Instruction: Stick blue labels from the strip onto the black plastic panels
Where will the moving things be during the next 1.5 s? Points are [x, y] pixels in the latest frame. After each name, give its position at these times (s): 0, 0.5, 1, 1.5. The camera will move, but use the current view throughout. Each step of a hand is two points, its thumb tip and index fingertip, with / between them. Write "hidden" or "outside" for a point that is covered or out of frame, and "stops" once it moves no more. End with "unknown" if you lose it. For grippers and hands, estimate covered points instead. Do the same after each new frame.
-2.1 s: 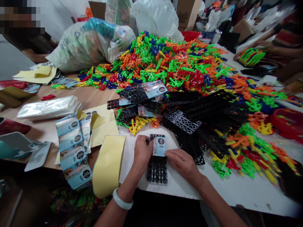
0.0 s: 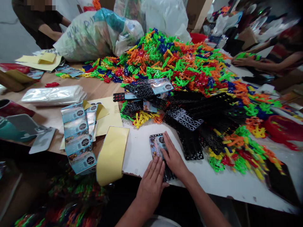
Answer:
black plastic panel: [162, 158] [160, 159] [158, 161] [162, 81]
empty yellow backing strip: [112, 154] [112, 154] [112, 154] [114, 148]
blue label: [159, 147] [162, 152] [159, 155] [172, 79]
left hand: [166, 181]/[164, 163] [157, 167]/[152, 151] [152, 149]/[150, 137] [117, 142]/[104, 135]
right hand: [162, 147]/[162, 132] [166, 155]/[166, 144] [166, 156]/[162, 147] [167, 99]/[173, 89]

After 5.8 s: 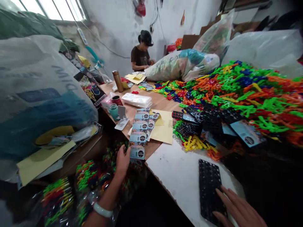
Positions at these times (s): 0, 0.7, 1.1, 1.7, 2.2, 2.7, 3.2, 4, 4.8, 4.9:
strip of blue labels: [139, 134] [143, 140] [150, 146] [151, 144] [151, 145] [150, 145] [152, 146] [158, 141] stops
blue label: [137, 152] [147, 160] [156, 168] [159, 166] [159, 168] [158, 167] [159, 170] [216, 175] stops
left hand: [130, 146]/[127, 144] [143, 159]/[147, 157] [148, 156]/[150, 158] [154, 158]/[151, 167] [155, 158]/[154, 166] [154, 158]/[153, 167] [156, 158]/[153, 166] [157, 150]/[151, 140] [214, 194]/[214, 176] [217, 199]/[218, 180]
right hand: [217, 211]/[217, 191] [154, 166]/[145, 156] [157, 178]/[153, 168] [156, 166]/[153, 164] [158, 165]/[155, 165] [158, 166]/[152, 164] [157, 165]/[153, 166] [228, 169]/[230, 168] [222, 169]/[223, 167] [222, 168]/[223, 167]

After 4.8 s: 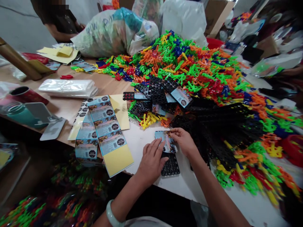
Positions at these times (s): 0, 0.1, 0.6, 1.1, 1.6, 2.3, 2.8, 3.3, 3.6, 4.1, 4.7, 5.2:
black plastic panel: [167, 154] [167, 154] [168, 153] [165, 153] [169, 116] [172, 100] stops
black plastic panel: hidden hidden hidden hidden hidden [193, 134] [183, 142] [158, 154] stops
strip of blue labels: [109, 134] [109, 134] [109, 134] [109, 134] [109, 134] [110, 137] [111, 137] [113, 141] [116, 146] [116, 144] [118, 143] [118, 143]
blue label: [165, 141] [165, 141] [164, 140] [163, 140] [170, 107] [180, 100] stops
blue label: [112, 142] [112, 142] [112, 142] [112, 142] [112, 142] [113, 143] [113, 143] [118, 146] [120, 147] [121, 145] [155, 133] [155, 142]
left hand: [166, 158]/[165, 143] [169, 159]/[167, 144] [169, 160]/[168, 149] [172, 174]/[166, 150] [142, 158]/[143, 148] [107, 157]/[103, 157] [107, 157]/[103, 158] [114, 163]/[118, 158] [115, 166]/[123, 162] [113, 165]/[119, 163] [96, 155]/[87, 145] [141, 151]/[144, 141]
right hand: [169, 134]/[170, 132] [169, 134]/[170, 132] [169, 133]/[176, 122] [166, 145]/[170, 134] [178, 108]/[179, 104] [189, 142]/[189, 134] [187, 142]/[189, 130] [125, 160]/[119, 156] [119, 165]/[115, 163] [125, 153]/[122, 155] [168, 140]/[164, 139] [168, 144]/[163, 144]

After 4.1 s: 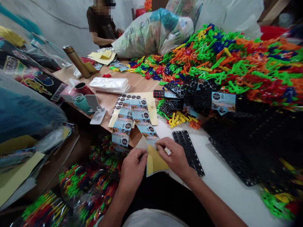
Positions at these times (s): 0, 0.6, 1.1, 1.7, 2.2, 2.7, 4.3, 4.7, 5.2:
black plastic panel: [188, 153] [188, 153] [188, 153] [188, 153] [188, 153] [185, 152] [253, 76] hidden hidden
black plastic panel: hidden hidden hidden hidden hidden hidden hidden [228, 141] [201, 156]
strip of blue labels: [147, 136] [148, 136] [148, 136] [148, 136] [148, 136] [148, 136] [148, 138] [148, 138] [154, 141]
blue label: [151, 137] [187, 133] [185, 141] [187, 142] [186, 142] [182, 141] [261, 74] hidden hidden
left hand: [146, 153]/[150, 153] [132, 142]/[125, 132] [172, 147]/[176, 138] [185, 149]/[191, 140] [186, 150]/[185, 138] [183, 150]/[179, 135] [142, 135]/[133, 128] [143, 138]/[138, 136] [147, 138]/[147, 137]
right hand: [159, 145]/[156, 146] [204, 141]/[199, 139] [201, 146]/[196, 145] [201, 147]/[196, 146] [206, 148]/[199, 146] [184, 152]/[187, 137] [234, 93]/[248, 83] [221, 146]/[221, 135] [192, 162]/[187, 154]

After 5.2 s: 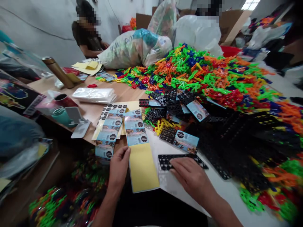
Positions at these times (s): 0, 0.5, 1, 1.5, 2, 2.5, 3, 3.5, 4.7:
black plastic panel: [182, 162] [177, 177] [177, 177] [177, 177] [176, 175] [170, 173] stops
strip of blue labels: [140, 150] [139, 157] [139, 158] [126, 143] stops
blue label: [138, 139] [136, 142] [146, 138] [181, 140] [185, 159] [169, 163] stops
left hand: [132, 148]/[133, 147] [137, 156]/[141, 153] [133, 154]/[136, 151] [122, 149]/[115, 141] [171, 173]/[171, 167] [152, 163]/[155, 158] [162, 169]/[167, 163] [167, 167]/[168, 154] [165, 167]/[159, 149]
right hand: [175, 168]/[170, 161] [139, 153]/[137, 154] [151, 136]/[151, 138] [194, 144]/[190, 142] [202, 162]/[196, 163] [179, 176]/[175, 171] [178, 174]/[175, 170] [176, 174]/[173, 171] [176, 171]/[176, 156]

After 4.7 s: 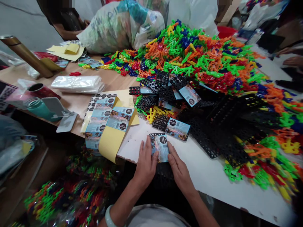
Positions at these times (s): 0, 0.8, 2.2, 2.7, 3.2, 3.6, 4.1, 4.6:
black plastic panel: [161, 158] [163, 164] [176, 132] stops
black plastic panel: hidden hidden [222, 130] [201, 133] [160, 154] [169, 155] stops
strip of blue labels: [115, 131] [115, 131] [123, 141] [124, 141] [127, 144] [138, 147] [140, 151] [140, 153]
blue label: [160, 148] [163, 153] [173, 126] stops
blue label: [118, 124] [118, 124] [123, 127] [123, 128] [127, 130] [142, 133] [141, 136] [141, 139]
left hand: [157, 153]/[151, 137] [159, 170]/[159, 141] [116, 131]/[113, 131] [120, 135]/[115, 132] [121, 137]/[119, 133] [137, 143]/[138, 139] [138, 149]/[144, 143] [136, 149]/[141, 148]
right hand: [167, 156]/[168, 142] [176, 133]/[167, 126] [214, 122]/[217, 112] [227, 139]/[221, 133] [178, 148]/[173, 138] [144, 139]/[141, 137] [142, 147]/[137, 143] [144, 145]/[139, 144]

